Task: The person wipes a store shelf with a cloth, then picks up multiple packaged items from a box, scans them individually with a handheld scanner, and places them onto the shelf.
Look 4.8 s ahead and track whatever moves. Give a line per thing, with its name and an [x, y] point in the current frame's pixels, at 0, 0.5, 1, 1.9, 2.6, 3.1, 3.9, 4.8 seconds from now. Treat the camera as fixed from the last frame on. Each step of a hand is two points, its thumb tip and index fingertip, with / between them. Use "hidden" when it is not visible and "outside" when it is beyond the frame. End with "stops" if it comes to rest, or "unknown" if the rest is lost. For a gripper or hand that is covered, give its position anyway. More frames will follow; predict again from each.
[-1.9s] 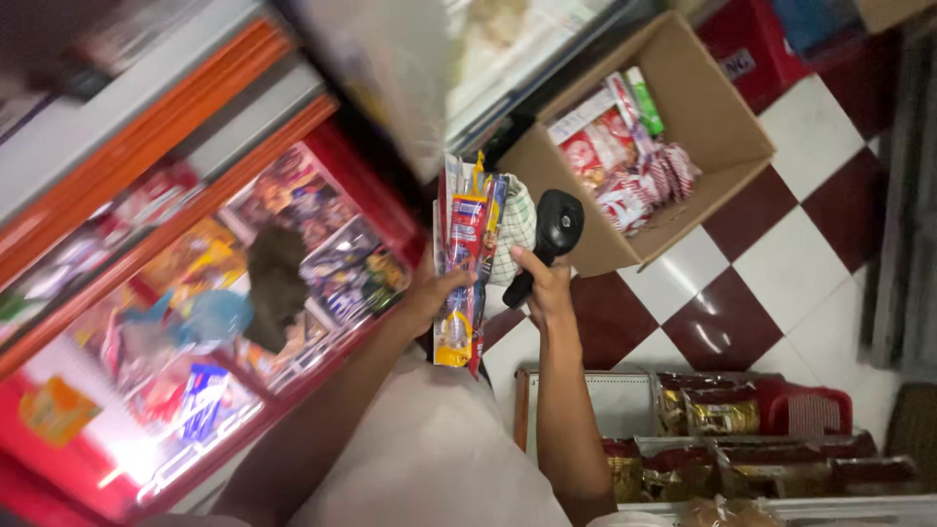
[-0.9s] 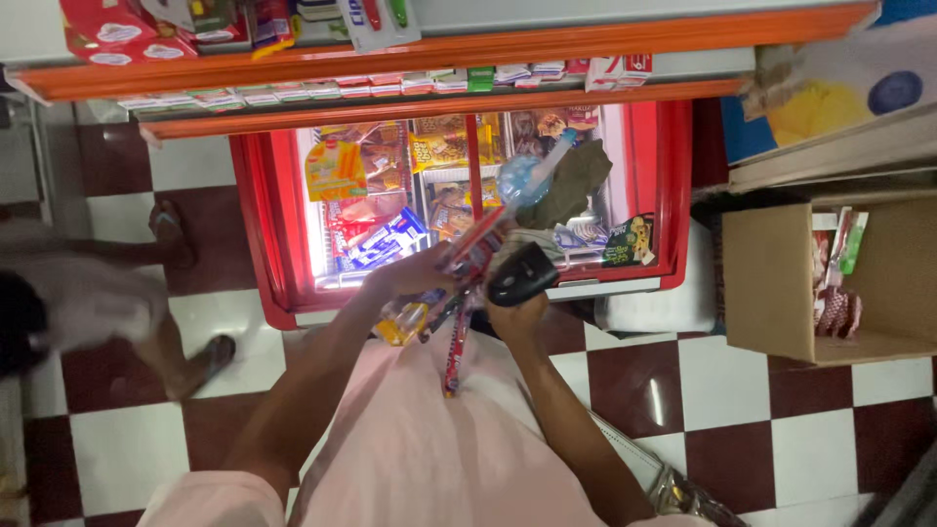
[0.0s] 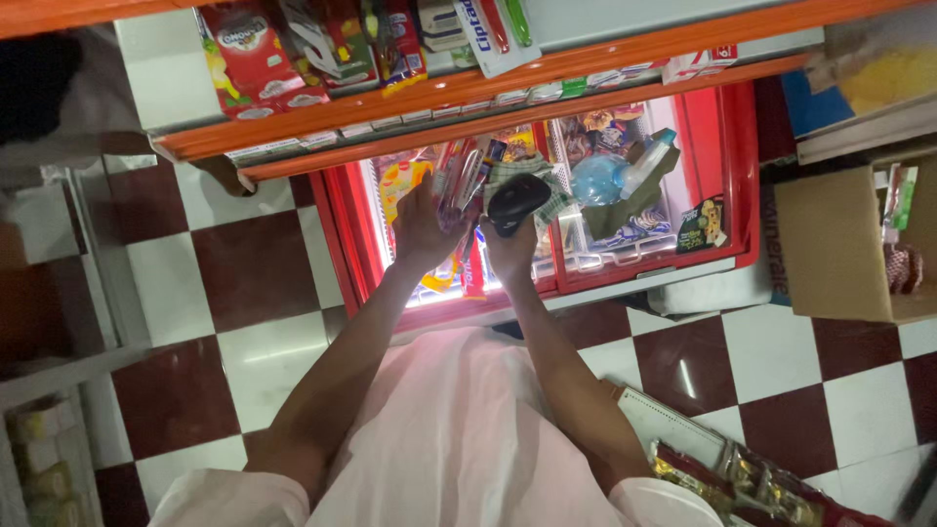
black handheld barcode scanner: [517, 202] [515, 228] [485, 251] [533, 305] [559, 289] [572, 310] [600, 302] [660, 242]
green checked cloth: [527, 179] [494, 182] [511, 215] stops
bunch of packaged toothbrushes: [458, 205] [420, 216] [440, 256] stops
blue and white Ciptadent toothbrush pack: hidden [399, 196] [395, 256] [451, 273] [483, 337] [530, 299] [546, 312] [534, 189]
left hand: [472, 215]/[427, 170] [411, 230]/[392, 202] [398, 247]/[385, 217] [402, 280]/[405, 261] [509, 307]/[517, 295] [538, 276]/[544, 260] [559, 289]/[558, 264] [536, 246]/[578, 230]
right hand: [482, 220]/[503, 200] [480, 239]/[499, 226] [447, 266]/[458, 257] [494, 296]/[536, 287] [514, 301]/[528, 295] [546, 324]/[547, 319] [571, 317]/[572, 299] [607, 267]/[636, 221]

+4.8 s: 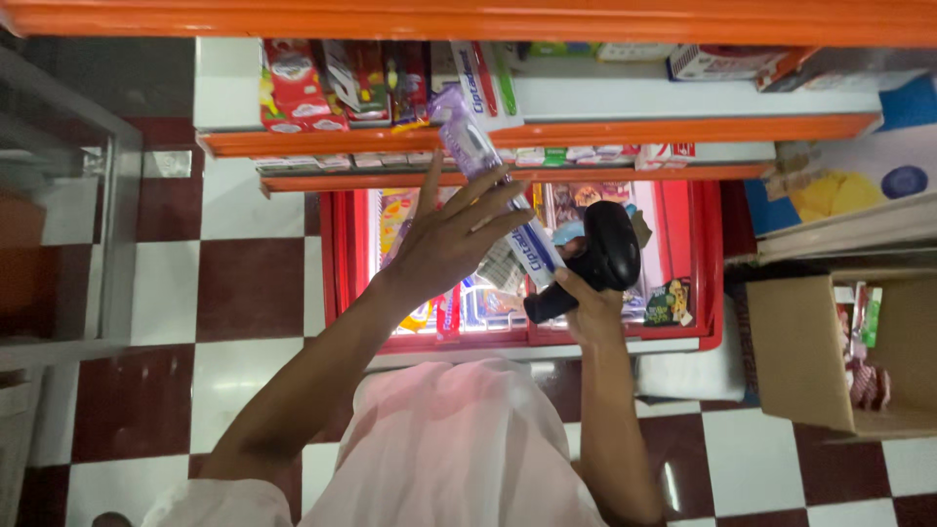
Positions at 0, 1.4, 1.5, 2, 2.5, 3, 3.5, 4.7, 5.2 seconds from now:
black handheld barcode scanner: [602, 255] [537, 168] [527, 212] [468, 279] [470, 280] [527, 280] [534, 309] [579, 278] [546, 158]
blue and white Ciptadent toothbrush pack: [495, 187] [406, 101] stops
red and white Ciptadent toothbrush pack: hidden hidden hidden [426, 236] [428, 240] [459, 308] [507, 285] [483, 242] [459, 115]
left hand: [493, 232]/[524, 214] [428, 159]/[417, 151] [434, 203]/[425, 194] [426, 287]/[411, 263] [421, 281]/[410, 257] [470, 287]/[483, 278] [501, 309]/[509, 290] [478, 247]/[506, 235] [458, 174]/[460, 130]
right hand: [558, 274]/[583, 237] [497, 175]/[509, 169] [493, 216]/[503, 211] [444, 298]/[452, 289] [445, 299]/[452, 290] [486, 289]/[503, 284] [507, 311]/[511, 310] [544, 297]/[555, 265] [504, 162]/[521, 149]

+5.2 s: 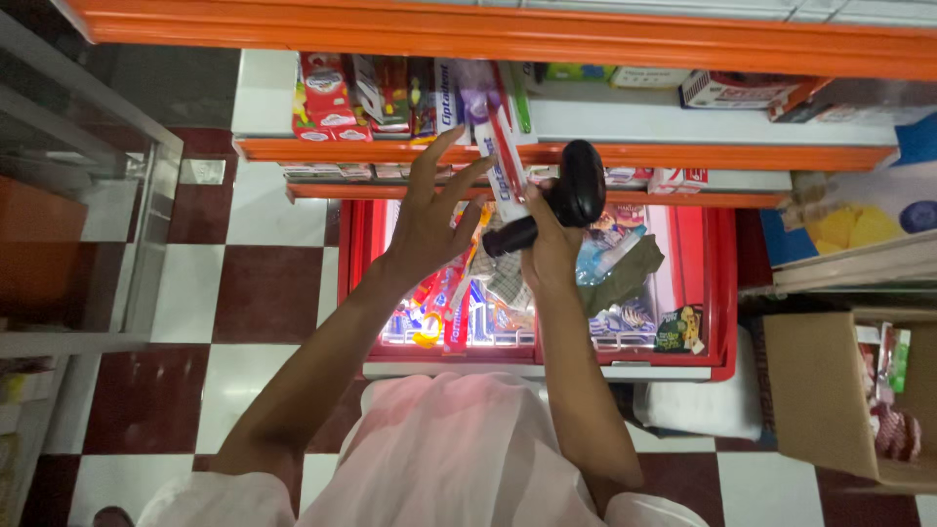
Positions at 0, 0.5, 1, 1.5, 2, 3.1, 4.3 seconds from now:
black handheld barcode scanner: [572, 190] [557, 147] [549, 137] [540, 259] [488, 309] [555, 317] [501, 264]
green checked cloth: [504, 274] [504, 274] [504, 274] [504, 274] [504, 274] [504, 274] [488, 256]
red and white Ciptadent toothbrush pack: [495, 146] [486, 90] [490, 89] [499, 135] stops
red Formula toothbrush pack: hidden hidden hidden hidden [451, 292] [496, 321] [448, 309]
left hand: [489, 202]/[496, 160] [482, 145]/[483, 134] [483, 131]/[481, 122] [449, 261]/[447, 247] [451, 311]/[434, 285] [506, 313]/[508, 310] [452, 295]/[453, 289]
right hand: [532, 192]/[549, 180] [509, 152]/[521, 145] [506, 141]/[520, 125] [505, 258]/[518, 252] [468, 324]/[473, 322] [526, 320]/[533, 316] [484, 278]/[498, 265]

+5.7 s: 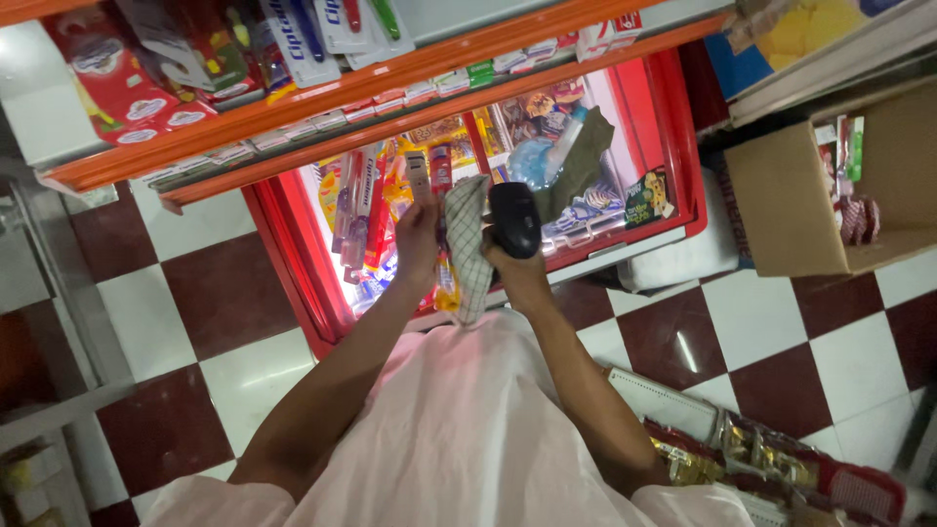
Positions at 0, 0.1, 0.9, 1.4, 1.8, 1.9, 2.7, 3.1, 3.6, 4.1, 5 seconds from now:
black handheld barcode scanner: [512, 221] [535, 207] [540, 197] [519, 147] [480, 14] outside outside outside [479, 182] [480, 213] [498, 204]
green checked cloth: [467, 244] [467, 240] [432, 289] stops
red Formula toothbrush pack: [442, 227] [427, 222] [427, 258] [411, 153] [360, 23] outside outside outside [375, 28] stops
blue and yellow toothbrush pack: [419, 179] [419, 179] [419, 179] [419, 179] [419, 179] [419, 179] [419, 179] [419, 179] [419, 179] [426, 196] [444, 222]
left hand: [435, 203]/[448, 205] [416, 199]/[426, 205] [457, 236]/[453, 229] [427, 176]/[422, 160] [365, 58]/[351, 4] [360, 35]/outside [357, 41]/outside [374, 50]/outside [422, 224]/[408, 205] [442, 228]/[428, 227] [458, 211]/[466, 195]
right hand: [484, 247]/[488, 231] [503, 225]/[515, 209] [557, 205]/[506, 191] [477, 196]/[491, 133] [434, 64]/outside [425, 41]/outside [403, 31]/outside outside [449, 195]/[454, 185] [457, 231]/[459, 220] [468, 220]/[481, 209]

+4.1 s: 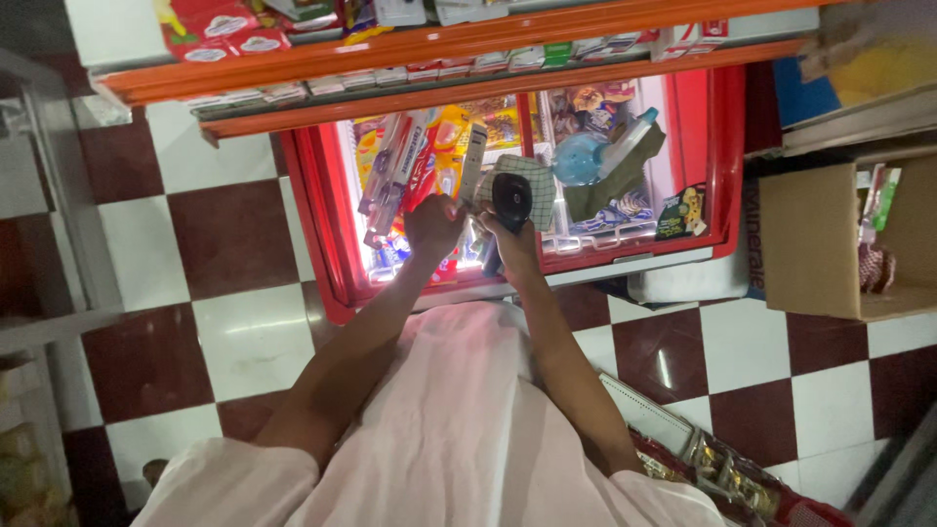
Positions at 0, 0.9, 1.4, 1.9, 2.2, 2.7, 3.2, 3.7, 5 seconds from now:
black handheld barcode scanner: [509, 205] [537, 198] [513, 221] [534, 221] [574, 201] [581, 173] [518, 52] [485, 18] [515, 218]
blue and yellow toothbrush pack: [468, 173] [506, 182] [511, 182] [504, 200] [502, 192] [438, 154] [366, 44] outside [387, 36]
left hand: [467, 213]/[453, 208] [494, 196]/[505, 181] [488, 202]/[499, 177] [497, 207]/[501, 178] [506, 214]/[511, 202] [497, 188]/[506, 183] [442, 121]/[421, 70] [379, 18]/outside [450, 221]/[445, 210]
right hand: [483, 218]/[486, 207] [503, 208]/[518, 200] [484, 235]/[492, 247] [506, 232]/[512, 224] [570, 199]/[551, 197] [541, 193]/[566, 155] [461, 69]/[492, 28] [432, 36]/outside [491, 230]/[494, 222]

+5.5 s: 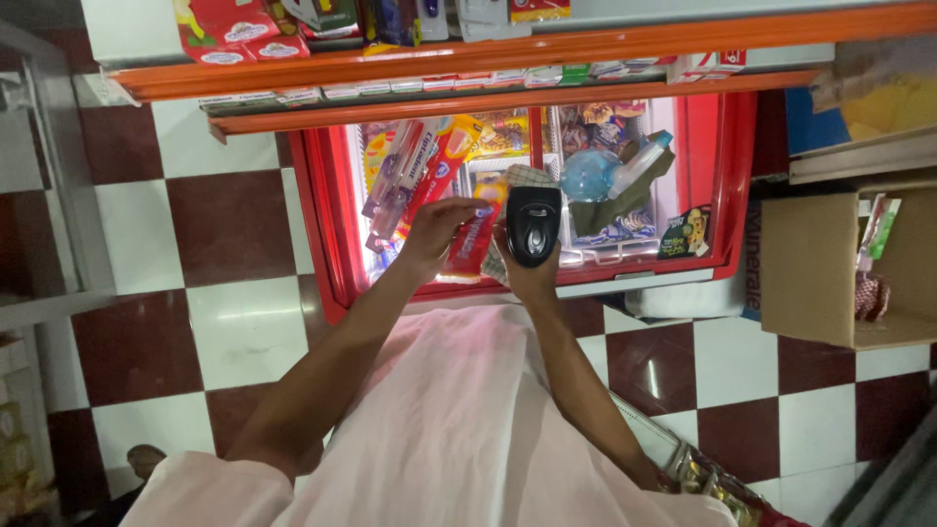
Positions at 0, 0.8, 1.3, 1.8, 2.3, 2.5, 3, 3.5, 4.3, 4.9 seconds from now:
black handheld barcode scanner: [533, 225] [549, 227] [517, 226] [552, 224] [591, 218] [594, 184] outside outside outside [486, 191]
red Formula toothbrush pack: [476, 231] [492, 213] [482, 225] [480, 220] [492, 193] [498, 127] outside outside outside outside
left hand: [469, 209]/[479, 199] [495, 210]/[492, 200] [487, 219]/[481, 202] [494, 221]/[486, 205] [521, 231]/[529, 225] [523, 194]/[531, 177] [463, 57]/[453, 2] outside outside [418, 198]/[414, 169]
right hand: [493, 233]/[508, 217] [513, 239]/[522, 229] [485, 243]/[491, 236] [522, 229]/[524, 225] [543, 248]/[570, 196] [540, 206]/[575, 155] outside outside outside [458, 195]/[465, 189]

